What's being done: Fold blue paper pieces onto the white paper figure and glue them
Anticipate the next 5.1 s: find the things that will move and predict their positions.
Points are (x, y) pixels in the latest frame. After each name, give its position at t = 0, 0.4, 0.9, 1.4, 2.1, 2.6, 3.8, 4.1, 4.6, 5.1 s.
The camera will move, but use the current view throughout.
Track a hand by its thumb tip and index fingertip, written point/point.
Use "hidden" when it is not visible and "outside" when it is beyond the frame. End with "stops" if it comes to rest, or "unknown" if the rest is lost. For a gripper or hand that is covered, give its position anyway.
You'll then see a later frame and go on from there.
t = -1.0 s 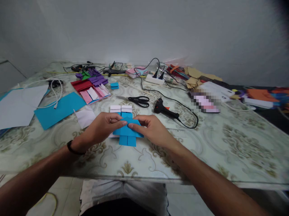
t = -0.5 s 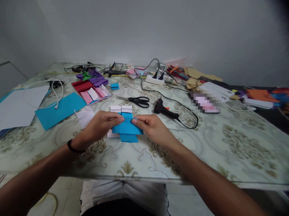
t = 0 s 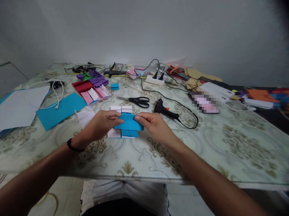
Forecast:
blue folded paper piece: (129, 123) (128, 123) (128, 125) (129, 126) (127, 130) (124, 127) (129, 127) (128, 129) (127, 124) (129, 121)
left hand: (125, 122)/(122, 123) (127, 126)/(126, 121) (125, 121)/(122, 126) (125, 124)/(121, 126) (126, 121)/(124, 128) (122, 118)/(119, 124) (124, 118)/(110, 127) (126, 126)/(124, 124) (126, 124)/(123, 123) (126, 122)/(123, 127)
right hand: (133, 117)/(140, 126) (131, 121)/(137, 129) (129, 125)/(135, 128) (131, 119)/(136, 126) (131, 121)/(134, 128) (132, 121)/(136, 128) (133, 119)/(137, 127) (131, 122)/(133, 128) (133, 120)/(130, 118) (129, 126)/(130, 125)

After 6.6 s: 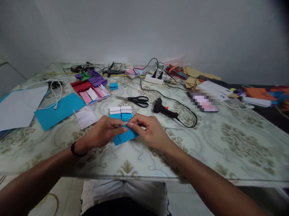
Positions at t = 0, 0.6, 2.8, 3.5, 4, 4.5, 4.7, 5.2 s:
blue folded paper piece: (125, 134) (121, 120) (122, 128) (123, 127) (123, 121) (124, 125) (125, 125) (124, 131)
left hand: (127, 129)/(115, 135) (122, 117)/(118, 122) (129, 130)/(125, 136) (129, 131)/(124, 138) (125, 124)/(126, 116) (123, 118)/(123, 115) (123, 119)/(125, 113) (118, 119)/(125, 122)
right hand: (128, 124)/(129, 130) (137, 114)/(137, 119) (126, 126)/(133, 127) (129, 121)/(132, 125) (126, 124)/(132, 125) (132, 120)/(131, 117) (132, 120)/(130, 113) (134, 124)/(130, 122)

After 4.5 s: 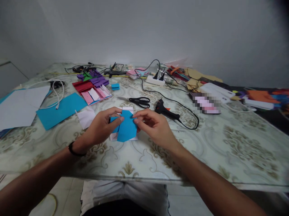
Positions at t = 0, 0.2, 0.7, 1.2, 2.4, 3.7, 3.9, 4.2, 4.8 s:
blue folded paper piece: (126, 125) (127, 126) (126, 132) (126, 129) (127, 135) (130, 129) (131, 128) (134, 131) (133, 127)
left hand: (125, 119)/(125, 116) (125, 119)/(127, 114) (120, 120)/(127, 122) (127, 123)/(129, 120) (128, 127)/(126, 131) (128, 126)/(124, 124) (127, 121)/(130, 117) (128, 124)/(132, 124) (127, 121)/(126, 128)
right hand: (134, 121)/(132, 117) (134, 120)/(132, 113) (136, 124)/(132, 123) (132, 124)/(132, 119) (129, 125)/(132, 131) (132, 125)/(132, 121) (134, 123)/(132, 119) (140, 121)/(135, 124) (134, 123)/(134, 119)

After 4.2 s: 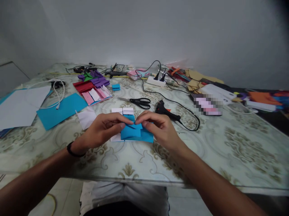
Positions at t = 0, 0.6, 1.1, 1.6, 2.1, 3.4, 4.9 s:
blue folded paper piece: (135, 132) (134, 128) (132, 130) (131, 132) (130, 130) (131, 133) (127, 129)
left hand: (128, 125)/(133, 125) (127, 122)/(126, 129) (126, 124)/(126, 130) (128, 126)/(128, 130) (127, 123)/(127, 126) (123, 123)/(123, 129) (128, 127)/(127, 113)
right hand: (141, 122)/(135, 125) (135, 123)/(134, 120) (134, 122)/(134, 126) (133, 125)/(133, 128) (135, 124)/(134, 126) (138, 131)/(137, 129) (133, 132)/(127, 123)

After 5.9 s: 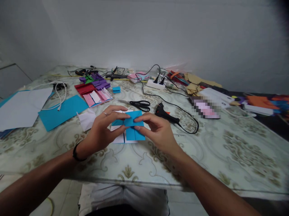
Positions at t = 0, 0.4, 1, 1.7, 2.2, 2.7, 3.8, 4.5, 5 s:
blue folded paper piece: (134, 124) (132, 124) (132, 129) (127, 130) (127, 130) (126, 130) (126, 128) (127, 127) (127, 126)
left hand: (126, 124)/(129, 119) (124, 124)/(129, 126) (128, 128)/(132, 128) (129, 129)/(130, 127) (128, 130)/(129, 128) (128, 130)/(128, 127) (128, 129)/(124, 126) (128, 128)/(123, 124) (128, 126)/(124, 123)
right hand: (134, 127)/(133, 122) (134, 129)/(133, 121) (133, 127)/(134, 124) (132, 128)/(132, 130) (132, 128)/(132, 130) (131, 128)/(134, 126) (132, 120)/(135, 134) (128, 127)/(134, 135) (125, 128)/(134, 136)

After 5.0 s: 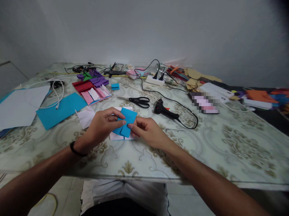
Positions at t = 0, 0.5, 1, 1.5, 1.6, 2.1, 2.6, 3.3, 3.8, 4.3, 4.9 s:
blue folded paper piece: (126, 122) (127, 125) (126, 126) (130, 123) (129, 122) (130, 125) (130, 127) (129, 128) (129, 128) (129, 126) (128, 126)
left hand: (127, 123)/(123, 120) (128, 126)/(127, 123) (128, 126)/(128, 123) (129, 131)/(134, 117) (127, 126)/(131, 115) (128, 122)/(130, 117) (128, 120)/(124, 118) (128, 121)/(122, 123) (130, 122)/(120, 123) (129, 121)/(120, 121) (127, 120)/(120, 119)
right hand: (125, 125)/(134, 133) (129, 122)/(135, 129) (131, 118)/(134, 131) (136, 114)/(138, 126) (137, 116)/(135, 113) (131, 123)/(134, 117) (133, 122)/(136, 118) (130, 122)/(136, 120) (130, 123)/(140, 124) (132, 120)/(135, 113) (132, 119)/(132, 112)

